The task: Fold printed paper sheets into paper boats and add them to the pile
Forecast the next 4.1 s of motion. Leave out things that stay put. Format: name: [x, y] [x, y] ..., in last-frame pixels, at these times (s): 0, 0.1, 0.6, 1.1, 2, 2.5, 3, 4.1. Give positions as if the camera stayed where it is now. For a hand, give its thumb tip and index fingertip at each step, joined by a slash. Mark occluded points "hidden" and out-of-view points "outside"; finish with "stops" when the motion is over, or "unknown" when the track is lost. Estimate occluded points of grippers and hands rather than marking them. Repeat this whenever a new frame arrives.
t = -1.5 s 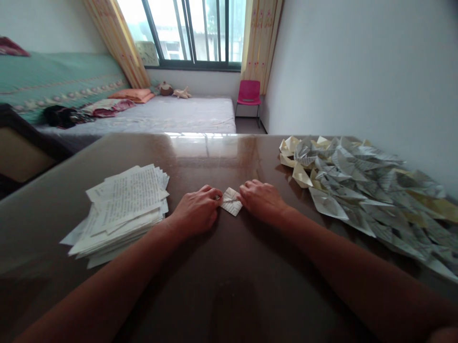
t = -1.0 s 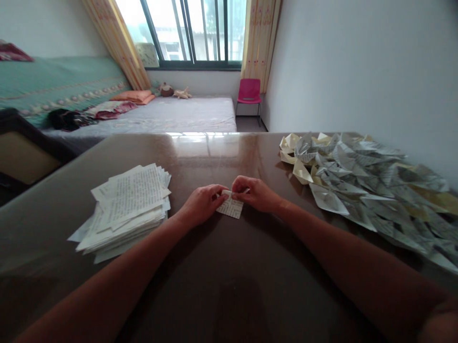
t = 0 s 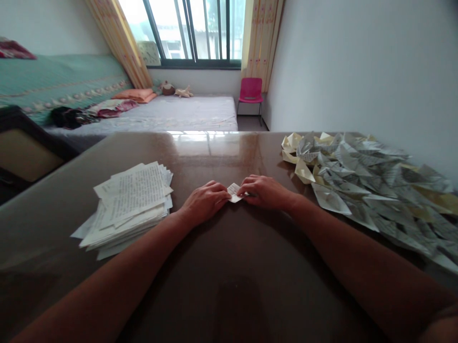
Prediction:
left hand: [227, 200]/[232, 200] [228, 198]/[232, 199] [226, 189]/[230, 181] [226, 190]/[231, 182] [227, 202]/[236, 195] [226, 203]/[236, 195] [226, 195]/[230, 182] [232, 187]/[230, 187]
right hand: [244, 198]/[239, 197] [245, 196]/[240, 197] [241, 188]/[241, 186] [243, 192]/[242, 192] [249, 200]/[246, 201] [251, 205]/[247, 205] [243, 192]/[237, 183] [234, 188]/[235, 186]

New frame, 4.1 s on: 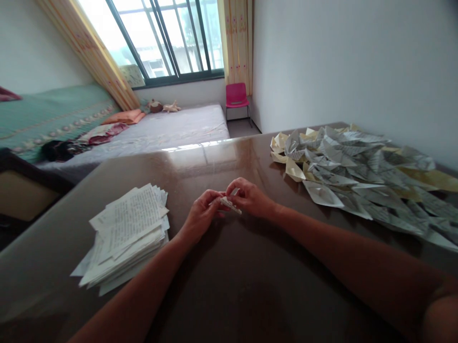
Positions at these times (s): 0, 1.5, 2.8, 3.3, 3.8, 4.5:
left hand: [225, 199]/[224, 199] [231, 205]/[231, 202] [224, 207]/[225, 195] [223, 214]/[226, 211] [226, 218]/[228, 218] [232, 219]/[230, 222]
right hand: [227, 199]/[228, 197] [231, 212]/[226, 206] [230, 205]/[229, 201] [238, 211]/[233, 209] [239, 213]/[236, 214] [235, 215]/[230, 208]

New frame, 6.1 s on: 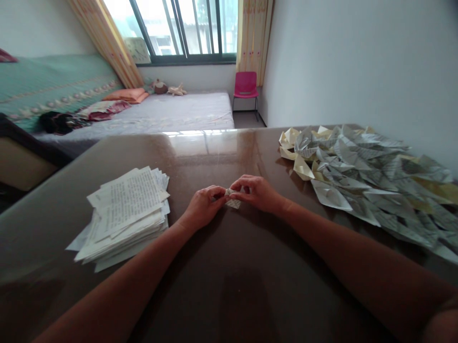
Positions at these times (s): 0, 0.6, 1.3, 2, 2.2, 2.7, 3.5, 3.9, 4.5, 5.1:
printed paper folded into a small boat: [233, 199] [231, 198] [227, 186] [227, 185] [228, 183] [234, 191] [230, 191] [231, 187] [322, 174] hidden
left hand: [230, 196]/[229, 199] [228, 190]/[228, 193] [215, 178]/[214, 180] [224, 194]/[222, 193] [221, 187]/[217, 190] [229, 194]/[222, 194] [223, 196]/[222, 194] [220, 194]/[224, 195] [232, 202]/[238, 188] [151, 194]/[152, 186]
right hand: [231, 196]/[233, 193] [232, 191]/[235, 195] [239, 178]/[242, 179] [241, 180]/[241, 181] [241, 177]/[244, 178] [234, 200]/[231, 182] [240, 191]/[239, 189] [242, 189]/[244, 187] [343, 191]/[332, 187] [284, 210]/[273, 208]

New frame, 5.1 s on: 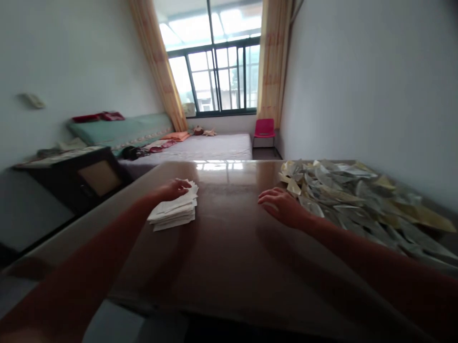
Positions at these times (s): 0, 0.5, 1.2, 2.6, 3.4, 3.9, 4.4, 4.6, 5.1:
white printed paper sheet: [177, 198] [177, 198] [177, 198] [175, 195] [173, 198] [173, 196] [181, 193] [206, 191] [240, 200]
left hand: [191, 190]/[191, 188] [190, 201]/[178, 203] [184, 200]/[181, 196] [185, 203]/[181, 201] [177, 204]/[175, 205] [173, 201]/[172, 197] [187, 185]/[181, 189] [215, 198]/[215, 200] [248, 217]/[240, 216]
right hand: [266, 205]/[260, 204] [245, 213]/[239, 214] [245, 216]/[239, 218] [245, 218]/[240, 221] [245, 218]/[241, 222] [244, 218]/[241, 222] [245, 218]/[240, 221] [245, 212]/[238, 208] [253, 208]/[246, 210]

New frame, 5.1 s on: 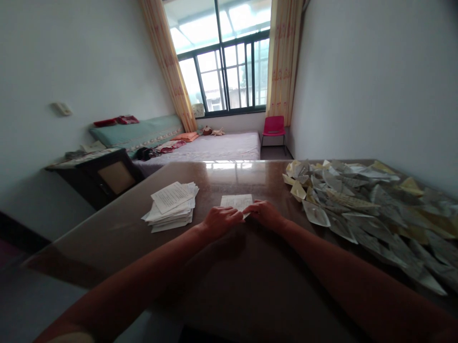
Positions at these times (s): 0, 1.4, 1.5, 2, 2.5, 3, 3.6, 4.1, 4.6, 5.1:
left hand: [243, 222]/[237, 221] [228, 245]/[237, 221] [226, 239]/[234, 218] [229, 211]/[224, 192] [228, 211]/[232, 210] [230, 215]/[236, 211] [231, 221]/[244, 214] [233, 220]/[236, 216] [228, 213]/[231, 211] [222, 210]/[224, 211]
right hand: [251, 212]/[243, 215] [249, 214]/[244, 216] [251, 213]/[247, 215] [253, 205]/[253, 193] [253, 205]/[251, 204] [252, 205]/[250, 205] [246, 220]/[243, 216] [260, 217]/[260, 222] [254, 211]/[253, 204] [248, 218]/[249, 219]

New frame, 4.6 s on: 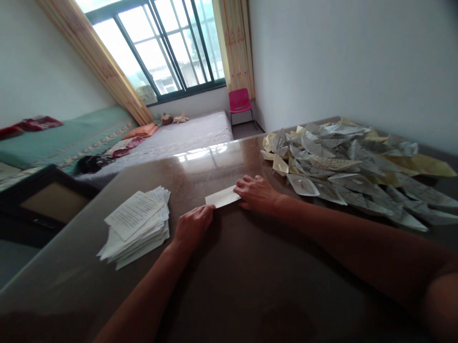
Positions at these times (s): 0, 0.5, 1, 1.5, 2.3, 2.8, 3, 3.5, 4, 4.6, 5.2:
white printed paper sheet: [224, 197] [223, 205] [225, 212] stops
left hand: [211, 213]/[214, 209] [203, 213]/[206, 212] [216, 229]/[229, 225] [211, 237]/[226, 234] [210, 240]/[221, 237] [233, 248]/[231, 217] [232, 249]/[231, 219] [232, 248]/[229, 216] [232, 249]/[231, 218] [237, 247]/[234, 218] [231, 244]/[229, 231]
right hand: [240, 203]/[237, 194] [235, 213]/[237, 214] [242, 221]/[238, 223] [235, 208]/[237, 209] [232, 203]/[237, 202] [232, 202]/[238, 202] [232, 203]/[237, 199] [233, 202]/[235, 196] stops

